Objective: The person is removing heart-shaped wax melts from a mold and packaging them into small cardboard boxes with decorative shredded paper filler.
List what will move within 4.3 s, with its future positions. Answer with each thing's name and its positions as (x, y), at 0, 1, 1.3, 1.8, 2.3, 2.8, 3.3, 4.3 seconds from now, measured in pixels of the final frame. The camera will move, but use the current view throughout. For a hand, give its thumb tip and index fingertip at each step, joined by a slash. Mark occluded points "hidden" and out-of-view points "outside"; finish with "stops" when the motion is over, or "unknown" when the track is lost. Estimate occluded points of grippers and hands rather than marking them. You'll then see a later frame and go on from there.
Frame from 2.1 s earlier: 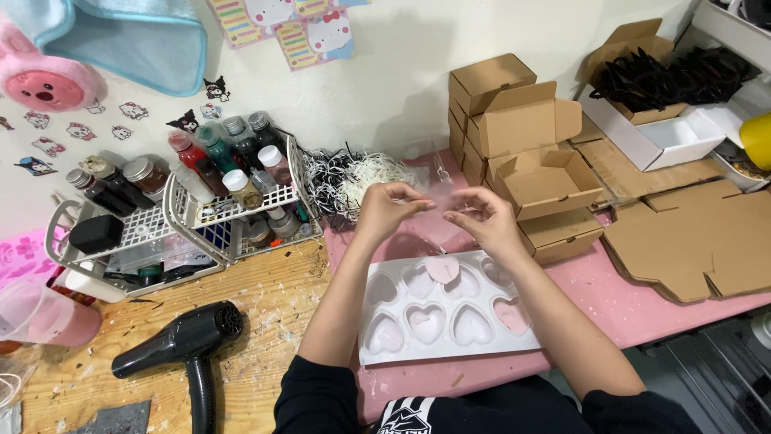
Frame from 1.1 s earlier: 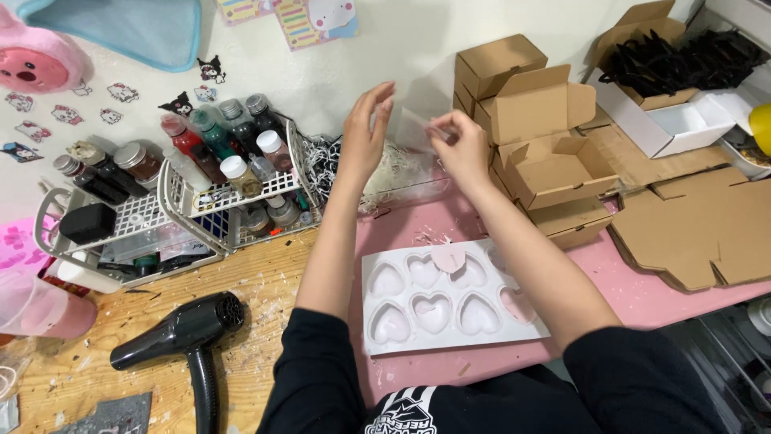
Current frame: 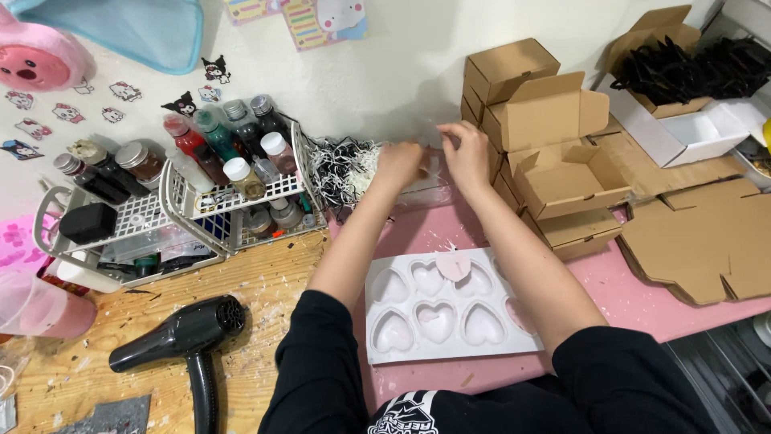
frosted clear plastic bag: (430, 163) (422, 159) (417, 165) (412, 158) (397, 115) (452, 184) (480, 248) (484, 257)
left hand: (414, 166)/(413, 151) (411, 184)/(408, 175) (409, 150)/(409, 148) (390, 132)/(388, 133) (360, 105)/(360, 106) (410, 176)/(420, 177) (480, 276)/(491, 216) (474, 251)/(472, 242)
right hand: (445, 136)/(437, 128) (430, 158)/(435, 139) (429, 155)/(438, 133) (437, 155)/(438, 150) (425, 149)/(434, 131) (472, 199)/(470, 209) (485, 247)/(498, 260) (501, 255)/(507, 238)

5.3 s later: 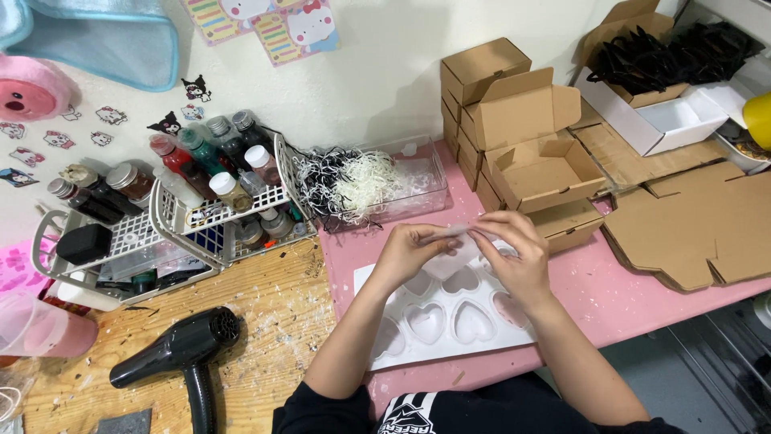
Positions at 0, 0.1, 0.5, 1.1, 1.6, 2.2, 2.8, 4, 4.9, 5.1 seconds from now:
clear plastic bag: hidden hidden hidden hidden hidden hidden hidden (393, 163) (433, 212) (443, 215)
frosted clear plastic bag: (453, 247) (453, 250) (451, 246) (398, 172) (400, 167) (397, 156) stops
left hand: (451, 246)/(458, 236) (447, 243)/(458, 234) (452, 249)/(458, 239) (388, 185)/(383, 167) (387, 200)/(398, 174) (385, 179)/(388, 166) (382, 200)/(388, 189) (368, 159)/(376, 162) (402, 210)/(402, 201) (404, 211)/(415, 204)
right hand: (474, 238)/(475, 223) (477, 237)/(477, 227) (475, 236)/(472, 224) (424, 173)/(418, 166) (404, 183)/(410, 184) (404, 195)/(408, 192) (414, 198)/(404, 185) (402, 174)/(414, 163) (462, 221)/(457, 218) (476, 222)/(471, 216)

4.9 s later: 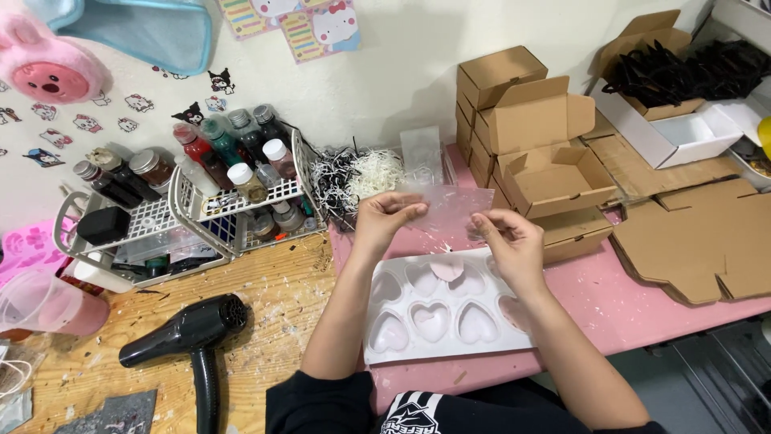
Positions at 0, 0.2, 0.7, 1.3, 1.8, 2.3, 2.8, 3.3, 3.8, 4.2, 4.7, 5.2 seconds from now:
clear plastic bag: (451, 211) (461, 214) (459, 235) (477, 255) (470, 252) (471, 251) (475, 256) (444, 233) (463, 261) (448, 253) (432, 235) (400, 230)
left hand: (420, 207)/(420, 198) (423, 208)/(433, 202) (457, 246)/(447, 192) (458, 249)/(464, 240) (463, 241)/(445, 233) (472, 255)/(474, 253) (478, 259)/(472, 254) (481, 269)/(471, 263) (461, 261)/(476, 238) (438, 245)/(440, 241) (420, 231)/(411, 224) (388, 223)/(385, 215)
right hand: (479, 221)/(474, 218) (494, 223)/(489, 217) (498, 239)/(496, 224) (501, 258)/(500, 248) (493, 261)/(495, 255) (484, 266)/(488, 253) (487, 261)/(489, 244) (481, 265)/(476, 246) (479, 256)/(475, 249) (465, 240)/(459, 234) (457, 213)/(448, 197) (451, 287)/(449, 251)

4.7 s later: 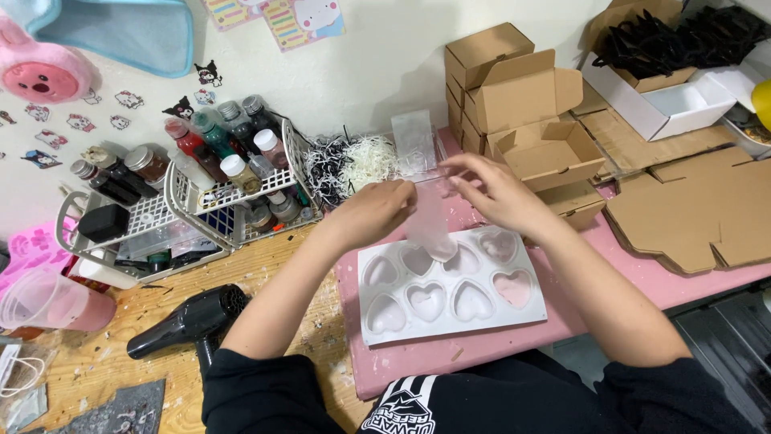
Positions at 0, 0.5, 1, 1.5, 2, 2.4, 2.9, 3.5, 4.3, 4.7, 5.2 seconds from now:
pale pink heart wax melt: (441, 248) (443, 244) (461, 199) (459, 192) (471, 204) (477, 201) (466, 264) (461, 262) (448, 258) stops
clear plastic bag: (428, 217) (394, 214) (429, 217) (458, 226) (464, 224) (466, 226) (469, 244) (466, 247) (464, 255) stops
left hand: (412, 211)/(403, 205) (381, 205)/(378, 198) (416, 214)/(416, 207) (443, 225)/(445, 217) (453, 219)/(452, 212) (459, 207)/(453, 197) (449, 233)/(448, 208) (465, 242)/(472, 205) (378, 176)/(364, 141) (368, 168)/(362, 156) (364, 174)/(366, 167)
right hand: (449, 191)/(439, 176) (448, 267)/(445, 232) (471, 225)/(458, 180) (477, 213)/(434, 172) (472, 192)/(448, 169) (472, 207)/(463, 173) (480, 241)/(485, 244) (464, 234)/(474, 223) (372, 161)/(370, 152) (386, 142)/(384, 138) (387, 148)/(387, 141)

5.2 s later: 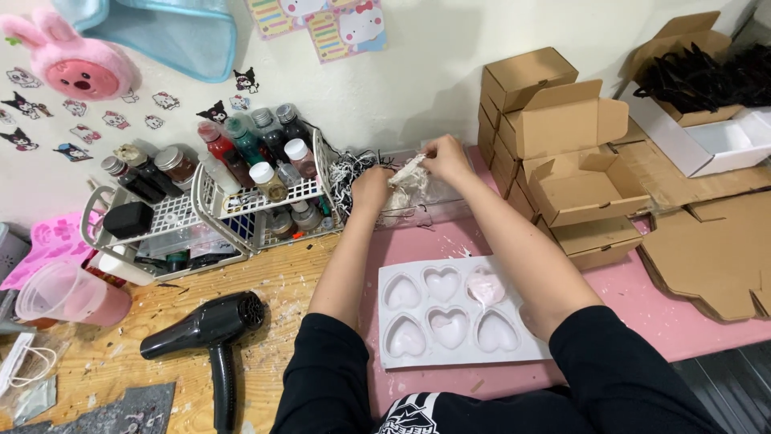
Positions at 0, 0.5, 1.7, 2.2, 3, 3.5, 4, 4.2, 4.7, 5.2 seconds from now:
clump of white shredded paper: (410, 178) (439, 135) (561, 95) (602, 191) (585, 186) (584, 188) (589, 189) (592, 191) stops
left hand: (393, 188)/(396, 180) (398, 198)/(383, 170) (384, 179)/(367, 170) (420, 193)/(418, 159) (389, 149)/(381, 138) (441, 157)/(448, 135) (566, 177)/(569, 167) (562, 182)/(571, 163) (496, 233)/(485, 219) (479, 284)/(480, 264)
right hand: (420, 164)/(420, 157) (464, 107)/(462, 100) (617, 69)/(598, 59) (656, 171)/(626, 168) (596, 182)/(582, 164) (598, 190)/(592, 175) (593, 187)/(594, 144) (620, 175)/(626, 135) (529, 283)/(530, 269) (507, 291)/(520, 260)

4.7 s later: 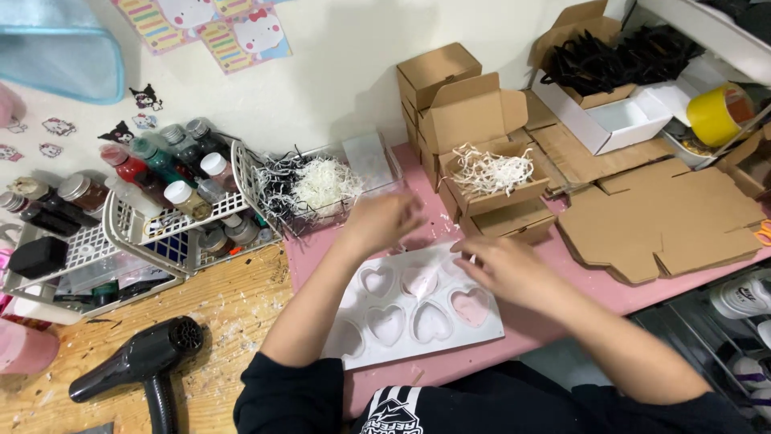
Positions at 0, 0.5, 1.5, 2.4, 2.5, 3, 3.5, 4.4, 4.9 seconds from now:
pale pink heart wax melt: (419, 280) (421, 281) (486, 177) (477, 200) (467, 212) (421, 246) (420, 245) hidden hidden
small brown cardboard box: (493, 175) (493, 175) (493, 179) (494, 195) (488, 206) (447, 242) (451, 239) (455, 241) (456, 244)
clump of white shredded paper: (492, 170) (492, 170) (492, 170) (507, 192) (500, 204) (457, 243) (455, 241) hidden hidden
clear plastic bag: (436, 271) (433, 267) (502, 162) (501, 194) (492, 206) (446, 243) (445, 239) hidden hidden
left hand: (424, 224)/(414, 212) (419, 275)/(418, 255) (483, 218)/(434, 162) (479, 230)/(425, 160) (470, 247)/(419, 168) (429, 274)/(388, 200) (437, 272)/(391, 197) (435, 265)/(406, 208) (438, 271)/(416, 211)
right hand: (458, 266)/(459, 253) (444, 277)/(454, 246) (513, 168)/(523, 136) (529, 177)/(550, 143) (517, 195)/(529, 156) (489, 215)/(480, 219) (498, 220)/(479, 208) (510, 224)/(481, 199) (482, 234)/(475, 213)

